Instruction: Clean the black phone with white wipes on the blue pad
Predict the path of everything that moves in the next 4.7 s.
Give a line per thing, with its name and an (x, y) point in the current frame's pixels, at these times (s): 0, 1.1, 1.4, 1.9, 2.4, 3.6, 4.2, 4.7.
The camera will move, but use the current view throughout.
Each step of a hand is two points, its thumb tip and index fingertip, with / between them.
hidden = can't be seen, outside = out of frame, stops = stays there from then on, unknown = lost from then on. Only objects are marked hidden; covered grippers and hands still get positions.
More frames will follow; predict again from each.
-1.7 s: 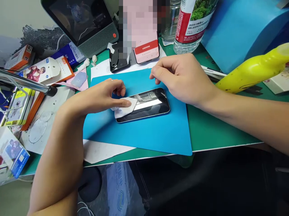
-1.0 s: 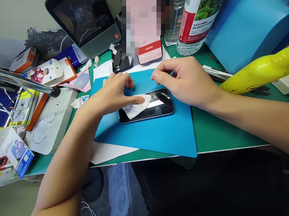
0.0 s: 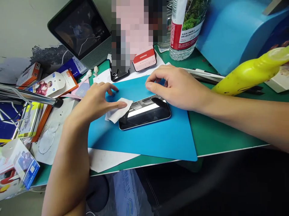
white wipe: (119, 110) (134, 121) (150, 121) (135, 123) (133, 112) (140, 106) (148, 110) (155, 111)
left hand: (126, 103)/(118, 93) (145, 117)/(142, 91) (160, 116)/(155, 83) (146, 121)/(140, 82) (140, 106)/(129, 78) (140, 96)/(141, 75) (150, 99)/(157, 79) (167, 119)/(169, 89)
right hand: (145, 84)/(146, 89) (145, 84)/(143, 84) (143, 85)/(142, 85) (142, 77)/(144, 84) (151, 63)/(149, 86) (152, 62)/(141, 71) (153, 60)/(143, 70) (168, 48)/(145, 70)

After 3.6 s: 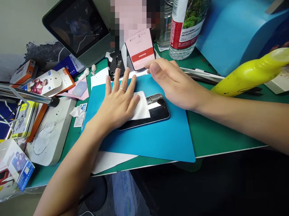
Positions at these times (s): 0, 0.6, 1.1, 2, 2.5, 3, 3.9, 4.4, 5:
white wipe: (139, 106) (147, 110) (155, 112) (128, 118) (159, 104) (132, 107) (114, 106) (113, 112) (104, 113)
left hand: (139, 96)/(140, 74) (149, 100)/(157, 79) (166, 120)/(169, 89) (135, 117)/(127, 101) (160, 106)/(145, 88) (130, 107)/(118, 96) (112, 103)/(107, 93) (111, 100)/(109, 87) (100, 103)/(103, 108)
right hand: (152, 61)/(141, 71) (153, 59)/(143, 69) (169, 46)/(144, 69) (186, 59)/(154, 41) (194, 33)/(138, 64) (209, 20)/(146, 51) (205, 30)/(153, 43) (142, 88)/(139, 78) (112, 127)/(111, 113)

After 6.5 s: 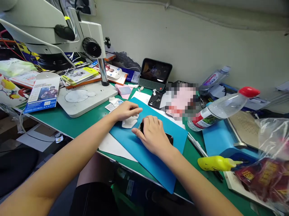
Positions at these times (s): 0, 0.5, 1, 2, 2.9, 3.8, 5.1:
white wipe: (130, 121) (128, 121) (127, 121) (129, 122) hidden (128, 121) (154, 143)
clear black-edged screen protector: (156, 133) (156, 134) (156, 134) (153, 135) (159, 124) (154, 119) (154, 119)
right hand: (131, 129)/(141, 126) (124, 136)/(141, 122) (126, 133)/(140, 122) (129, 132)/(142, 122) (153, 134)/(164, 108) (165, 119)/(166, 116) (169, 124)/(167, 128)

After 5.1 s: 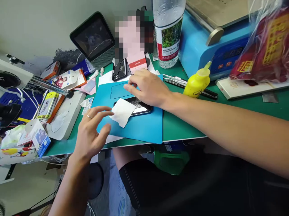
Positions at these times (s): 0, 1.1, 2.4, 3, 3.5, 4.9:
white wipe: (122, 112) (124, 106) (124, 104) (136, 103) (140, 101) (117, 112)
left hand: (114, 119)/(118, 114) (140, 116)/(129, 100) (139, 109)/(128, 98) (157, 113)/(144, 94) (160, 116)/(148, 96) (146, 123)/(123, 106)
right hand: (124, 85)/(131, 89) (154, 43)/(135, 80) (161, 37)/(134, 75) (161, 37)/(133, 74) (161, 36)/(134, 72) (148, 117)/(137, 93)

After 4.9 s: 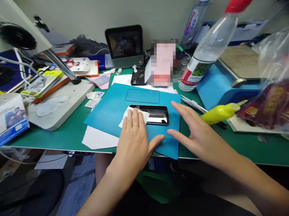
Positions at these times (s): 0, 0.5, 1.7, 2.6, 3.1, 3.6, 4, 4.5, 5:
white wipe: (135, 117) (153, 116) (159, 124) (144, 120) (137, 118) (134, 122) (156, 119) (133, 115) (127, 114)
left hand: (165, 138)/(141, 113) (200, 149)/(162, 112) (183, 149)/(179, 127) unknown
right hand: (171, 132)/(170, 107) (167, 128)/(165, 103) (172, 136)/(169, 119) (168, 140)/(165, 114) (167, 139)/(164, 113) (166, 140)/(165, 113) (168, 134)/(166, 108) (166, 136)/(165, 106) (165, 136)/(164, 105)

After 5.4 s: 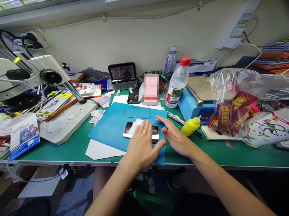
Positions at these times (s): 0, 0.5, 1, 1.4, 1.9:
white wipe: (138, 126) (121, 129) (145, 132) (122, 128) (138, 136)
left hand: (164, 139)/(151, 123) (141, 139)/(132, 125) (174, 152)/(158, 130) (144, 136)/(133, 122) (161, 156)/(149, 133)
right hand: (161, 129)/(155, 117) (169, 125)/(155, 118) (174, 124)/(156, 118) (174, 124)/(155, 117) (176, 123)/(156, 117)

